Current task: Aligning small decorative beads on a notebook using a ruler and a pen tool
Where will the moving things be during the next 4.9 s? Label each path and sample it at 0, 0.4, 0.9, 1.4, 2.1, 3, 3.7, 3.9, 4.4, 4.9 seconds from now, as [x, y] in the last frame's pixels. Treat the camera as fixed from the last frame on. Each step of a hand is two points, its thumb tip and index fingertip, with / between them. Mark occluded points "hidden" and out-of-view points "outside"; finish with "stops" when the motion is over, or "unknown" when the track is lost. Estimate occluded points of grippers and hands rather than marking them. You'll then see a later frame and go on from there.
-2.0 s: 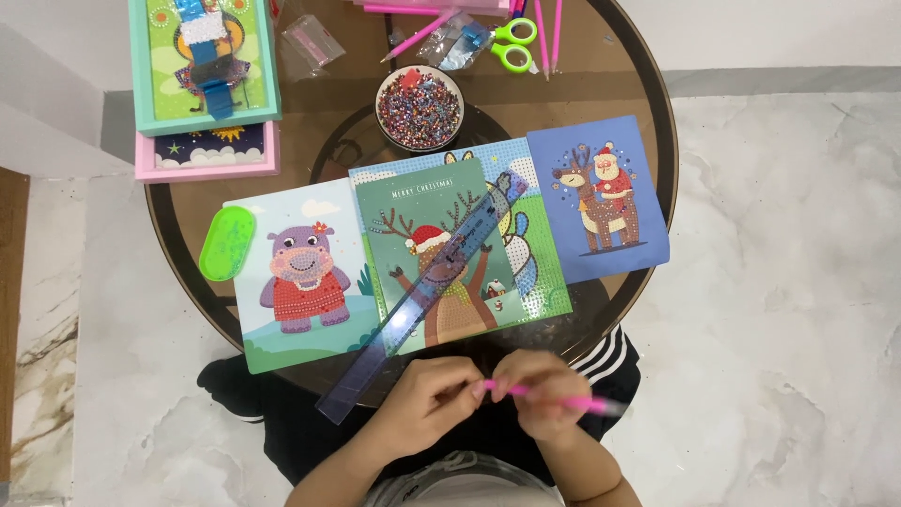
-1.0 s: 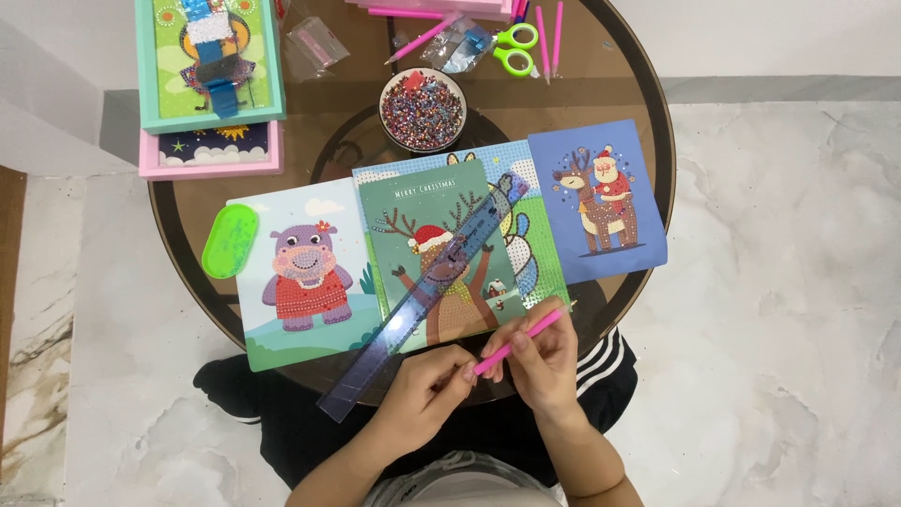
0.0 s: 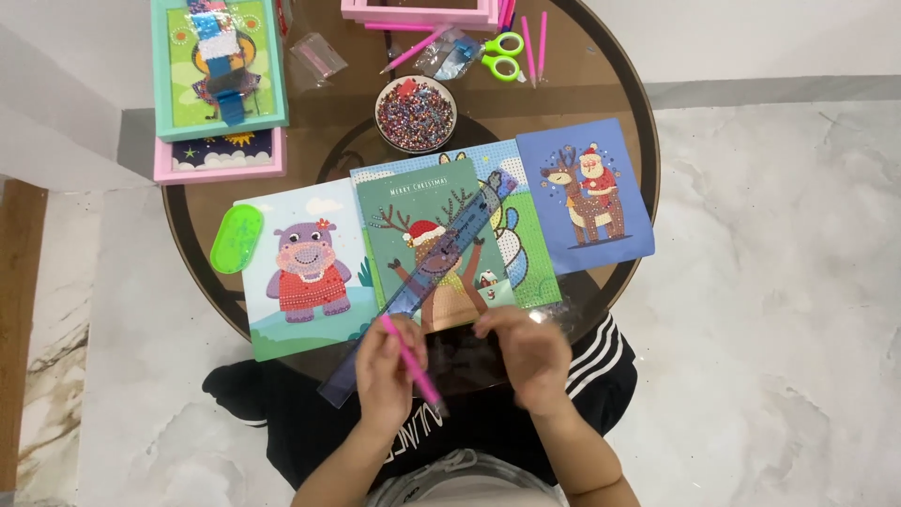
pink diamond-painting pen: [414, 366] [442, 393] [447, 401] [445, 400] [458, 394] [470, 394] stops
left hand: [394, 336]/[412, 345] [455, 365]/[456, 387] [467, 372]/[457, 400] [468, 373]/[452, 397] [471, 380]/[458, 399] [480, 385]/[475, 402] stops
right hand: [529, 397]/[512, 338] [497, 343]/[551, 334] [495, 354]/[552, 377] [490, 361]/[554, 374] [497, 371]/[553, 389] [495, 376]/[529, 322] [496, 378]/[530, 322] [498, 379]/[532, 322] [498, 380]/[532, 325] [493, 382]/[531, 331]

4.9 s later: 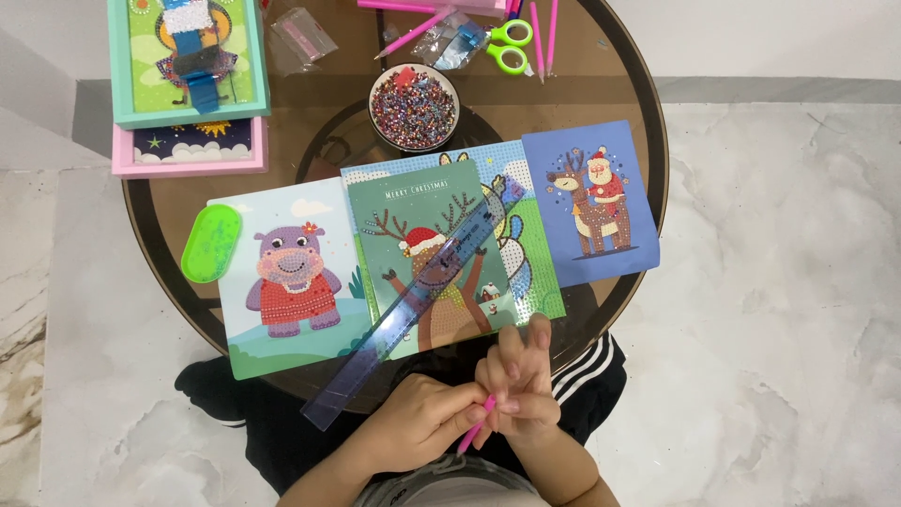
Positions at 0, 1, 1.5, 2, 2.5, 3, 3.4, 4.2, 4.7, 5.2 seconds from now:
pink diamond-painting pen: [476, 425] [475, 427] [476, 428] [477, 425] [472, 423] [457, 421] stops
left hand: [484, 409]/[474, 431] [486, 412]/[478, 432] [486, 413]/[477, 435] [486, 410]/[477, 425] [481, 406]/[472, 426] [471, 396]/[465, 425] [473, 401]/[464, 425] [470, 395]/[461, 428] [472, 399]/[463, 422] [469, 391]/[460, 430]
right hand: [499, 405]/[540, 351] [499, 407]/[539, 350] [497, 410]/[541, 358] [497, 401]/[540, 361] [496, 400]/[535, 358] [474, 405]/[525, 373] [475, 403]/[521, 370] [480, 400]/[521, 374] [478, 399]/[523, 375] [486, 399]/[522, 378]

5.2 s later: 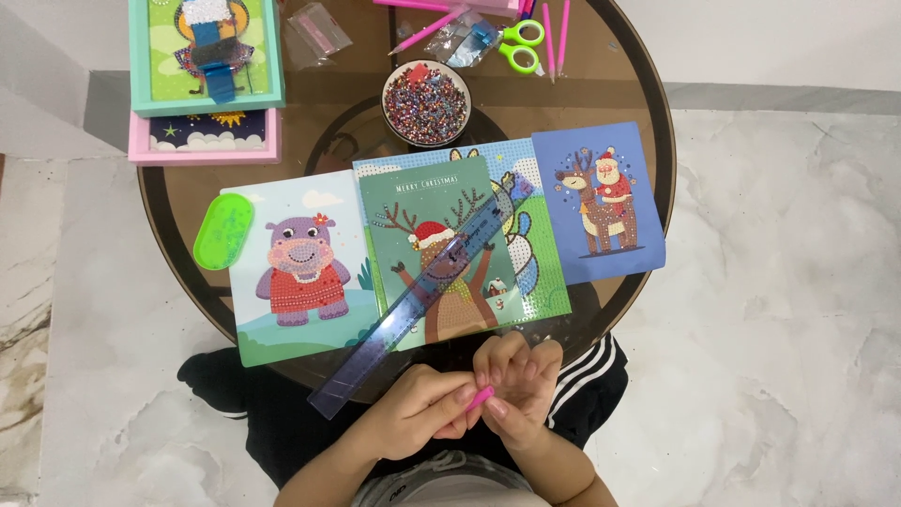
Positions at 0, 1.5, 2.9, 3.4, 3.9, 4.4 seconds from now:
left hand: [475, 389]/[464, 427] [475, 386]/[467, 420] [487, 402]/[485, 403] [484, 403]/[483, 404] [479, 400]/[478, 404] [476, 394]/[474, 403]
right hand: [492, 397]/[527, 377] [482, 389]/[524, 377] [496, 389]/[546, 385] [501, 390]/[545, 407] [499, 384]/[549, 398] [505, 374]/[548, 356]

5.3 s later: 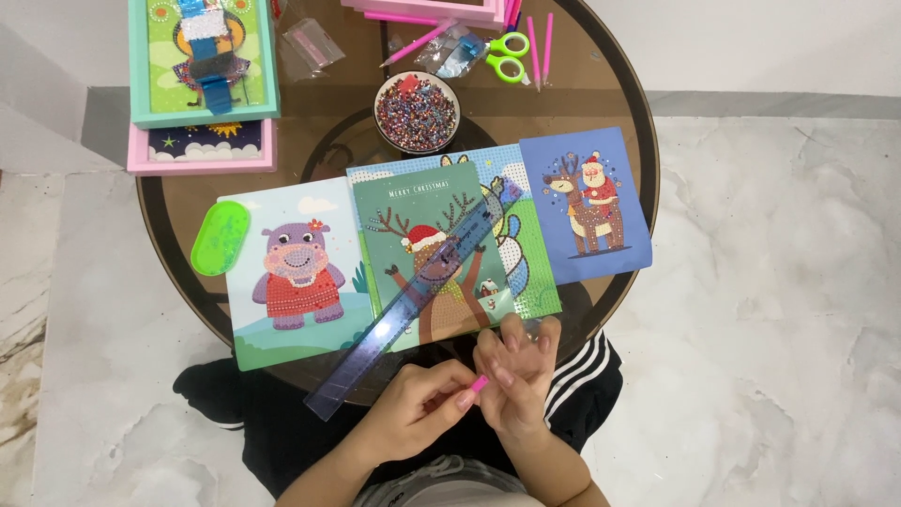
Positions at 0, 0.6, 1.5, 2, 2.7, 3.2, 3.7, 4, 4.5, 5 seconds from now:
pink diamond-painting pen: [456, 403] [458, 402] [451, 401] [454, 372] [463, 369] [461, 368] [464, 375] [459, 379] [460, 385] [454, 380]
left hand: [473, 393]/[474, 402] [476, 395]/[477, 399] [463, 380]/[463, 394] [461, 357]/[477, 360] [474, 360]/[488, 322] [470, 359]/[486, 330] [472, 366]/[489, 335] [468, 377]/[489, 348] [470, 378]/[492, 355] [464, 374]/[485, 342]
right hand: [496, 368]/[537, 351] [500, 380]/[538, 353] [532, 418]/[527, 396] [485, 416]/[492, 369] [479, 422]/[496, 372] [494, 427]/[495, 381] [481, 425]/[489, 373] [478, 429]/[483, 375] [495, 375]/[546, 348] [485, 359]/[534, 341]

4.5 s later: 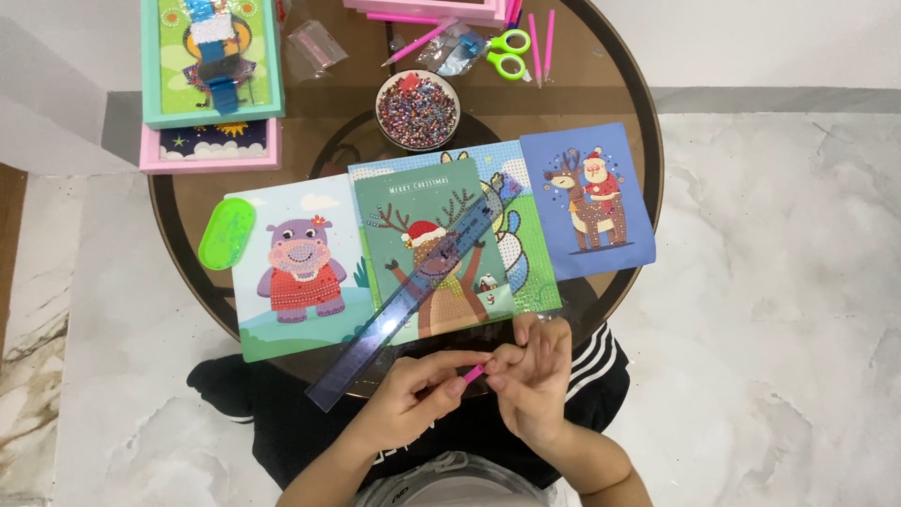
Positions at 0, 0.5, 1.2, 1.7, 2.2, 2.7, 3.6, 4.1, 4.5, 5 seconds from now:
pink diamond-painting pen: [453, 389] [447, 384] [451, 396] [537, 369] [463, 43] [430, 83] [436, 95] [434, 98] [432, 99] [446, 84]
left hand: [463, 382]/[486, 358] [457, 377]/[479, 346] [460, 392]/[463, 342] [458, 392]/[472, 360] [464, 389]/[476, 382] [467, 383]/[482, 383] [473, 384]/[486, 383] [472, 383]/[484, 381] stops
right hand: [490, 379]/[541, 352] [481, 363]/[530, 345] [478, 403]/[473, 366] [578, 351]/[548, 360] [464, 27]/[460, 36] [432, 82]/[432, 89] [433, 88]/[435, 94] [431, 91]/[433, 97] [431, 93]/[433, 100] [447, 80]/[445, 88]

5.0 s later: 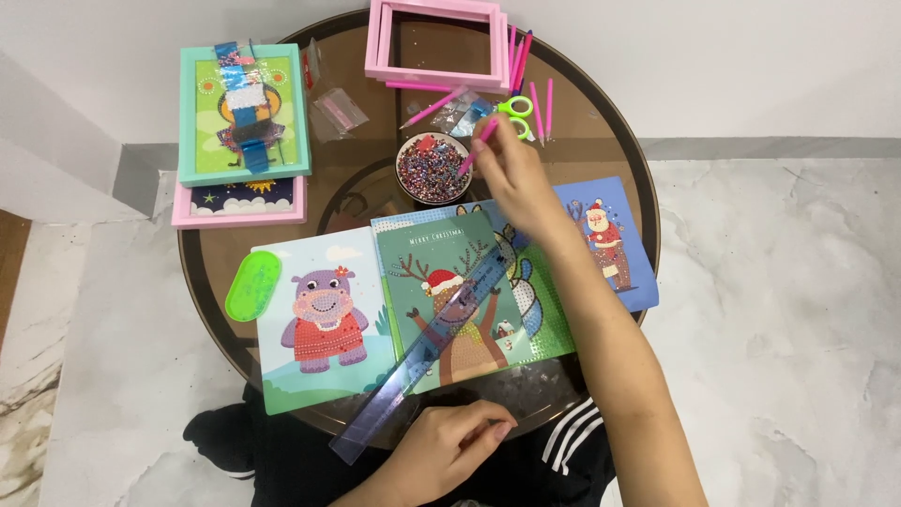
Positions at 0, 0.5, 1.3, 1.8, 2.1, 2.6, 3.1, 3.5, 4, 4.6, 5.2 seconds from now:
pink diamond-painting pen: [476, 149] [724, 213] [667, 291] [655, 293] [652, 293] [650, 293] [644, 291] stops
left hand: [502, 427]/[510, 426] [512, 423]/[517, 421] [526, 434]/[549, 397] [523, 436]/[544, 391] stops
right hand: [477, 146]/[475, 152] [738, 209]/[741, 206] [679, 292]/[674, 291] [668, 294]/[662, 293] [665, 294]/[658, 292] [662, 292]/[649, 294] [657, 291]/[642, 296] [656, 292]/[638, 302] [652, 292]/[636, 301] [653, 295]/[644, 293] [654, 291]/[644, 290]

